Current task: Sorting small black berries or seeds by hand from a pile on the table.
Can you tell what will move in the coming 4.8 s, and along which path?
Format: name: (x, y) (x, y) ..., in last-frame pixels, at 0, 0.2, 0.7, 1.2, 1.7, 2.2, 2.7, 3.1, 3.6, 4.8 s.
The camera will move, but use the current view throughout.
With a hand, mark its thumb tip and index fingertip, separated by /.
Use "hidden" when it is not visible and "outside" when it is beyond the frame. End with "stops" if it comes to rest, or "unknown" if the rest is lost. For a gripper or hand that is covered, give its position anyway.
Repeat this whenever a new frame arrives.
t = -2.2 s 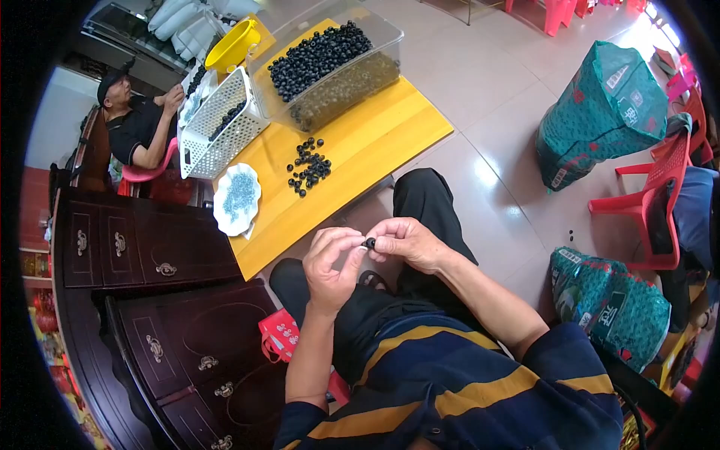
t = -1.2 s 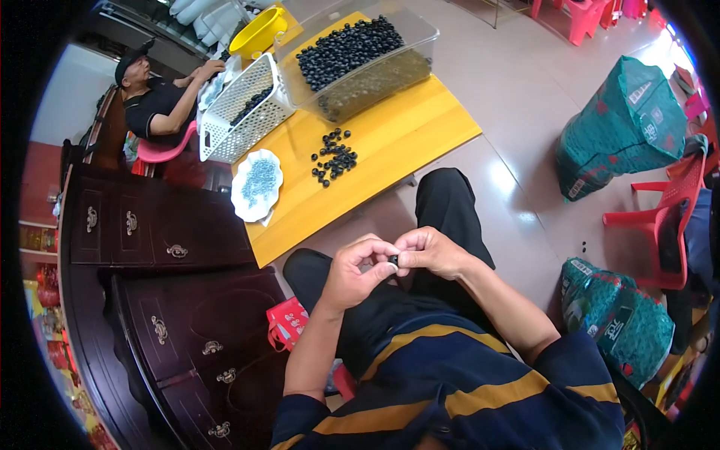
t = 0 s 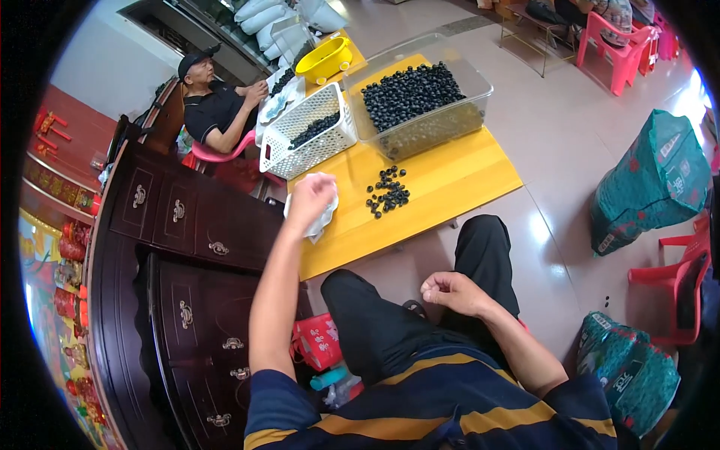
small black plastic cap: (378, 215) (378, 215) (377, 225) (428, 272) (431, 270) (430, 271) (429, 268) (432, 265) (442, 257) (437, 263)
small black plastic piece: hidden hidden hidden hidden hidden hidden hidden hidden (396, 244) (377, 225)
left hand: (334, 189)/(335, 180) (371, 218)/(366, 211) (384, 225)/(381, 221) (425, 276)/(430, 265) (425, 275)/(432, 251) (424, 274)/(429, 260) (423, 272)/(421, 255) (430, 272)/(428, 264) (395, 248)/(392, 245) (307, 220)/(306, 220)
right hand: (427, 295)/(425, 294) (425, 295)/(424, 293) (427, 293)/(425, 292) (434, 270)/(427, 271) (437, 267)/(426, 270) (434, 270)/(427, 270) (433, 268)/(427, 267) (437, 263)/(431, 264) (447, 255)/(440, 259) (443, 262)/(437, 265)

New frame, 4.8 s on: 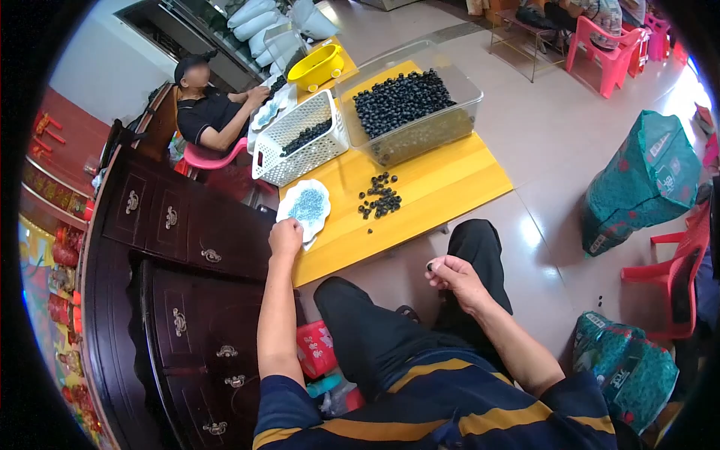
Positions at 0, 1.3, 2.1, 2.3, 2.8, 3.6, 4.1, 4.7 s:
small black plastic cap: (430, 267) (427, 268) (428, 268) (427, 268) (428, 269) (429, 270) (439, 256) (444, 254)
left hand: (299, 227)/(298, 227) (294, 226)/(292, 221) (296, 225)/(298, 221) (296, 225)/(300, 221) (304, 224)/(306, 224) (313, 219)/(308, 217) (426, 269)/(428, 261) (436, 263)/(435, 256)
right hand: (436, 265)/(430, 269) (433, 265)/(427, 269) (433, 267)/(428, 272) (433, 269)/(428, 272) (433, 268)/(428, 271) (434, 266)/(428, 270) (447, 254)/(438, 256) (455, 250)/(445, 253)

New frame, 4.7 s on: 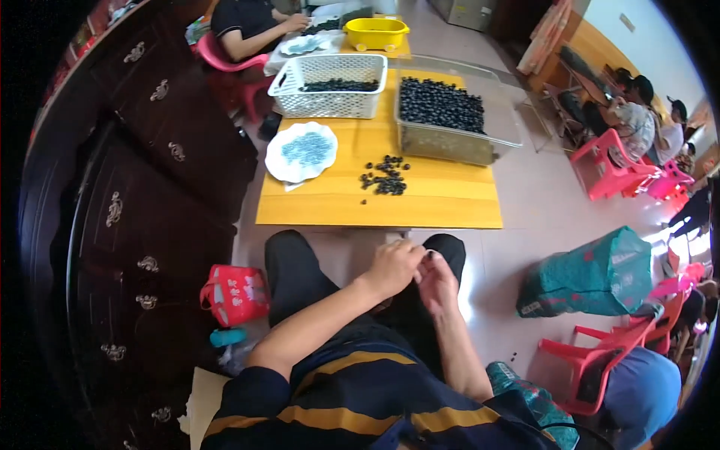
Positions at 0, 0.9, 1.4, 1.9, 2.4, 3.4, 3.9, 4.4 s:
small black plastic cap: (430, 255) (432, 262) (425, 271) hidden hidden hidden hidden hidden
tiny translucent blue piece: hidden (415, 252) (419, 254) (416, 266) (416, 267) (423, 219) (425, 198) (425, 198)
left hand: (424, 260)/(426, 253) (414, 253)/(411, 250) (415, 255)/(413, 253) (413, 272)/(416, 265) (412, 269)/(412, 263) (379, 273)/(382, 269) (382, 254)/(384, 249) (402, 256)/(402, 254)
right hand: (442, 257)/(432, 255) (439, 260)/(432, 262) (433, 261)/(427, 261) (419, 265)/(414, 275) (422, 262)/(416, 275) (425, 190)/(434, 193) (452, 214)/(448, 209) (433, 251)/(422, 258)

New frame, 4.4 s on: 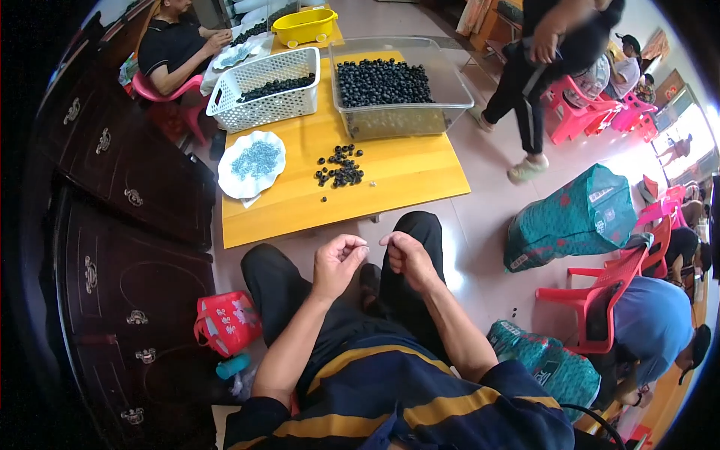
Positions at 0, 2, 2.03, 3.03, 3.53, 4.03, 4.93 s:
small black plastic cap: hidden (375, 235) (375, 234) (369, 236) (397, 230) (399, 231) (378, 242)
left hand: (365, 249)/(364, 247) (312, 194)/(309, 187) (313, 194)/(310, 187) (318, 211)/(319, 206) (406, 278)/(404, 273) (401, 276)/(406, 269) (375, 247)/(379, 240)
right hand: (395, 235)/(386, 244) (382, 234)/(375, 230) (382, 234)/(375, 229) (377, 235)/(371, 231) (405, 234)/(396, 224) (408, 233)/(399, 223) (389, 243)/(381, 237)

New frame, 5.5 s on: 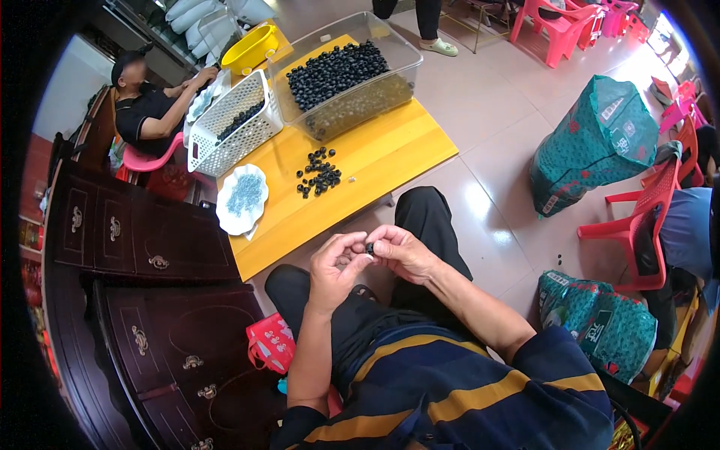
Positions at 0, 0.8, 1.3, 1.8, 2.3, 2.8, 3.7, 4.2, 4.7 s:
small black plastic cap: (370, 247) (368, 263) (368, 266) (352, 247) hidden hidden hidden hidden hidden
left hand: (367, 255)/(360, 237) (374, 268)/(370, 258) (374, 270)/(372, 261) (352, 253)/(352, 241) (246, 140)/(239, 132) (318, 199)/(314, 191) (308, 196)/(305, 191) (377, 237)/(378, 224) (355, 185)/(353, 173)
right hand: (378, 242)/(372, 238) (374, 263)/(378, 254) (375, 261)/(376, 255) (374, 252)/(375, 250) (367, 258)/(368, 258) (369, 254)/(369, 254) (365, 252)/(367, 253) (384, 226)/(370, 228) (387, 222)/(381, 230)

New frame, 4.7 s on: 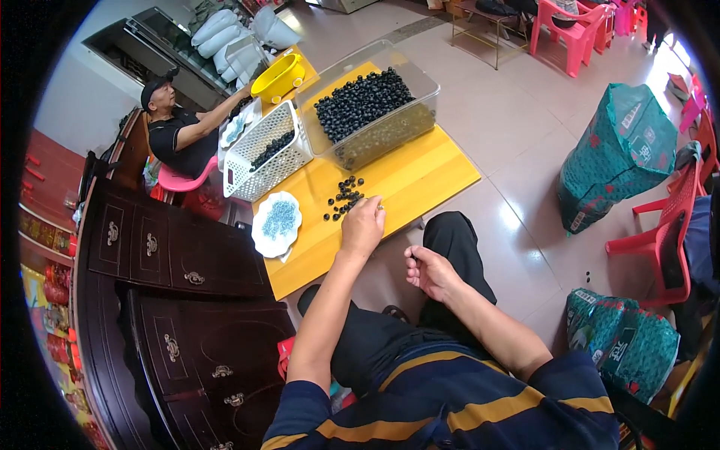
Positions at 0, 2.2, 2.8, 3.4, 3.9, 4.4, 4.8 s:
small black plastic cap: hidden hidden hidden hidden (416, 254) (405, 262) (404, 267)
left hand: (383, 212)/(380, 200) (365, 273)/(370, 274) (355, 284)/(354, 279) (366, 274)/(365, 271) (384, 264)/(384, 262) (394, 264)/(393, 259) (398, 272)/(396, 267)
right hand: (413, 248)/(407, 255) (391, 248)/(396, 245) (384, 200)/(389, 194) (422, 218)/(412, 219) (418, 254)/(414, 249) (413, 261)/(403, 256) (409, 265)/(399, 261)

